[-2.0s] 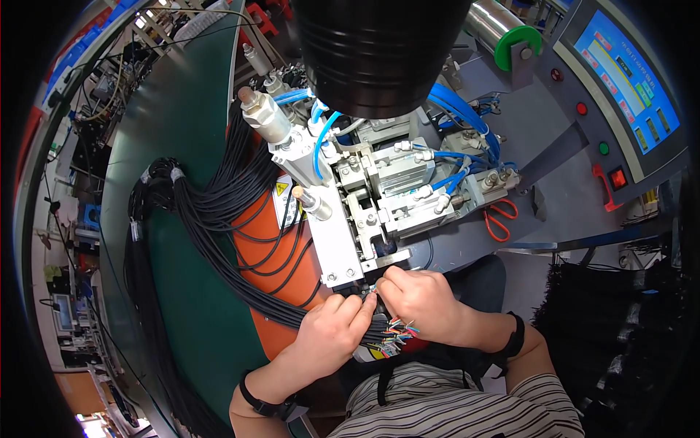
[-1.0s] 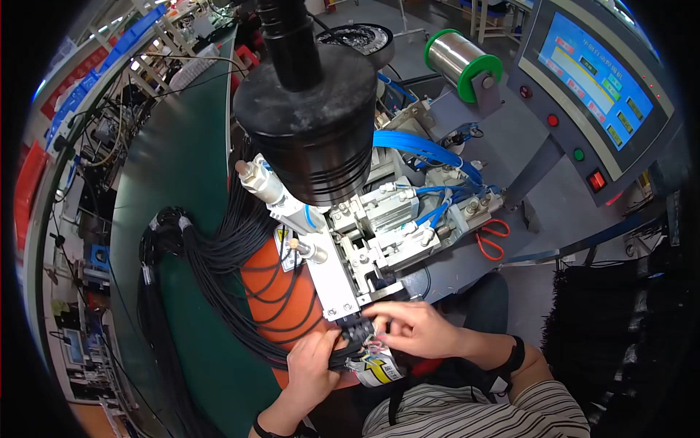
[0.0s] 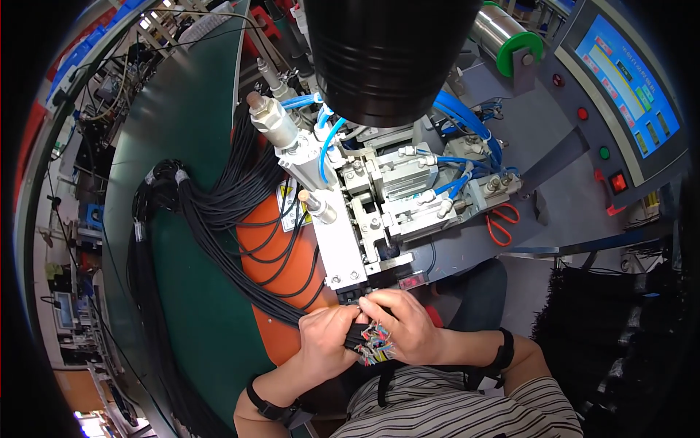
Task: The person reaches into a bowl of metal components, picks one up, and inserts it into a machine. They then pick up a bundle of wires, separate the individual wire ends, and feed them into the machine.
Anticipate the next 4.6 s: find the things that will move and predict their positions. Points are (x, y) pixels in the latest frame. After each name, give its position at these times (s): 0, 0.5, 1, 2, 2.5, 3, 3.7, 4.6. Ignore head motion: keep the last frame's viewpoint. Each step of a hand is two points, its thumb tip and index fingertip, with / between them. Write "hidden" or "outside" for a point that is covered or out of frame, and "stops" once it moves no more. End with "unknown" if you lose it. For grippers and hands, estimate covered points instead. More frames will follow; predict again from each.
left hand: (368, 329)/(363, 311) (364, 330)/(365, 313) (364, 337)/(367, 329) (365, 326)/(375, 297) (361, 320)/(372, 294) (335, 333)/(342, 304) (370, 323)/(371, 299) (367, 326)/(367, 305)
right hand: (373, 317)/(363, 297) (383, 311)/(369, 304) (381, 318)/(374, 314) (387, 298)/(395, 296) (385, 290)/(388, 284) (377, 313)/(374, 299) (387, 296)/(372, 291) (385, 305)/(370, 296)

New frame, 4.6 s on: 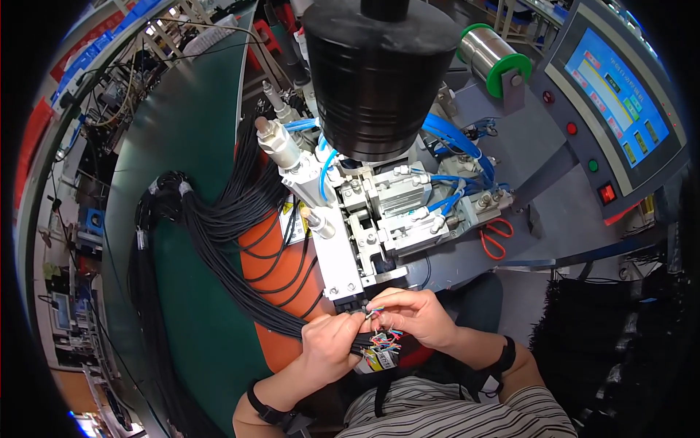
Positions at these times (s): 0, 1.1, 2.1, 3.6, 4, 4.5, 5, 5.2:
right hand: (381, 317)/(367, 308) (382, 311)/(385, 306) (382, 312)/(383, 305) (384, 314)/(379, 305) (385, 308)/(377, 301) (380, 321)/(367, 299) (380, 322)/(371, 303) (382, 318)/(367, 309)

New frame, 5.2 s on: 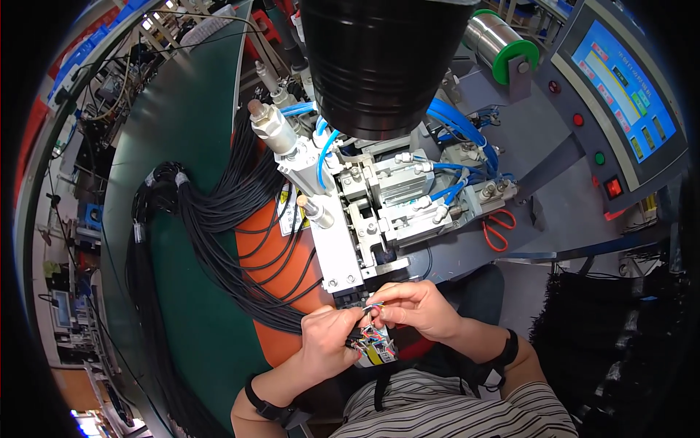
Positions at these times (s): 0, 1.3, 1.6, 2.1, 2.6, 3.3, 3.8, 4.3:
left hand: (367, 329)/(364, 315) (357, 333)/(368, 301) (361, 328)/(372, 299) (329, 332)/(338, 305) (349, 341)/(346, 316) (366, 335)/(360, 316) (360, 342)/(359, 328) (359, 343)/(356, 334)
right hand: (381, 311)/(366, 301) (383, 304)/(390, 301) (382, 301)/(385, 294) (381, 299)/(384, 295) (378, 316)/(364, 304) (377, 311)/(367, 292) (379, 312)/(367, 311) (377, 317)/(367, 314)

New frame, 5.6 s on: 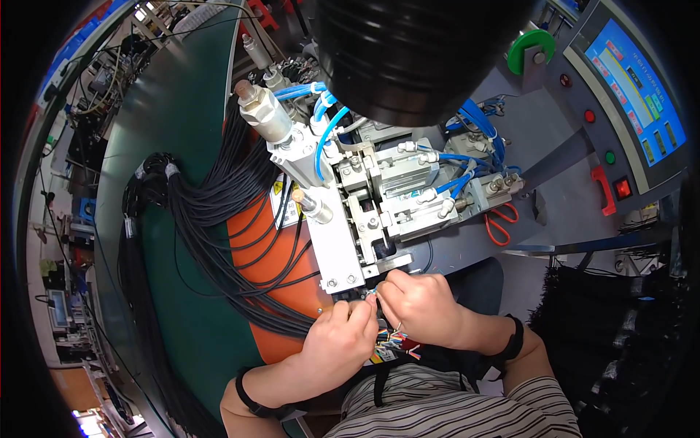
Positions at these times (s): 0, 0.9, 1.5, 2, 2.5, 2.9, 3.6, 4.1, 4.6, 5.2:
left hand: (362, 327)/(371, 298) (348, 334)/(368, 297) (341, 325)/(346, 300) (368, 322)/(375, 294) (374, 327)/(383, 303) (368, 326)/(367, 308) (373, 321)/(367, 313) (366, 335)/(369, 319) (359, 351)/(370, 330) (354, 330)/(363, 294)
right hand: (384, 297)/(386, 292) (380, 288)/(383, 283) (380, 314)/(372, 305) (403, 285)/(394, 280) (406, 285)/(399, 285) (380, 310)/(370, 287) (387, 304)/(371, 296) (386, 307)/(374, 302) (387, 320)/(380, 315) (385, 300)/(387, 295)

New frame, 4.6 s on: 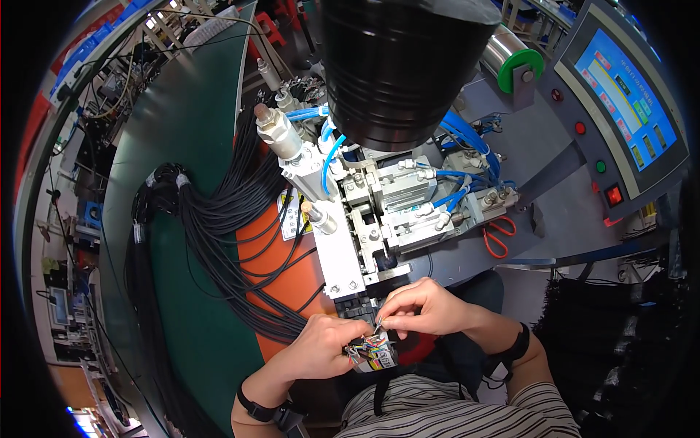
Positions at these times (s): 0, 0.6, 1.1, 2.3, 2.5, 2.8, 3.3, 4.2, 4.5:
left hand: (359, 357)/(370, 337) (354, 337)/(364, 302) (358, 337)/(373, 306) (355, 338)/(358, 317) (355, 333)/(354, 316) (361, 348)/(359, 326) (369, 336)/(364, 322) (357, 340)/(367, 313) (352, 341)/(367, 304)
right hand: (386, 328)/(380, 322) (385, 309)/(387, 304) (384, 308)/(389, 306) (368, 320)/(360, 309) (376, 314)/(366, 303) (377, 330)/(366, 327) (373, 317)/(365, 304) (381, 311)/(388, 306) (382, 309)/(389, 306)

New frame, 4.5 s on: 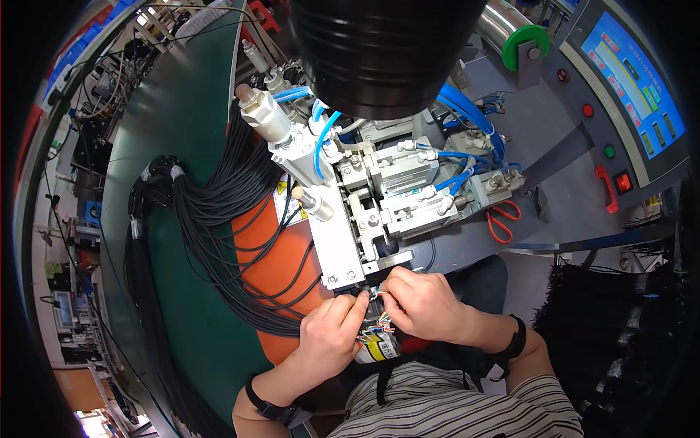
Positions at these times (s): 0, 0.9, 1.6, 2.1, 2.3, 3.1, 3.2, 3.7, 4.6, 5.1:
bundle of black cables with colored wire ends: (206, 252) (207, 252) (203, 250) (198, 255) (206, 249) (194, 273) (196, 269) (202, 260) (206, 254) (205, 254)
left hand: (354, 331)/(368, 293) (357, 333)/(373, 295) (361, 323)/(369, 292) (321, 324)/(334, 297) (322, 319)/(330, 299) (319, 315)/(313, 309) (325, 320)/(316, 312) (365, 331)/(355, 308) (369, 326)/(368, 313) (369, 327)/(368, 317)
right hand: (384, 297)/(392, 295) (384, 295)/(388, 291) (383, 292)/(390, 288) (398, 288)/(398, 287) (533, 412)/(523, 424) unknown

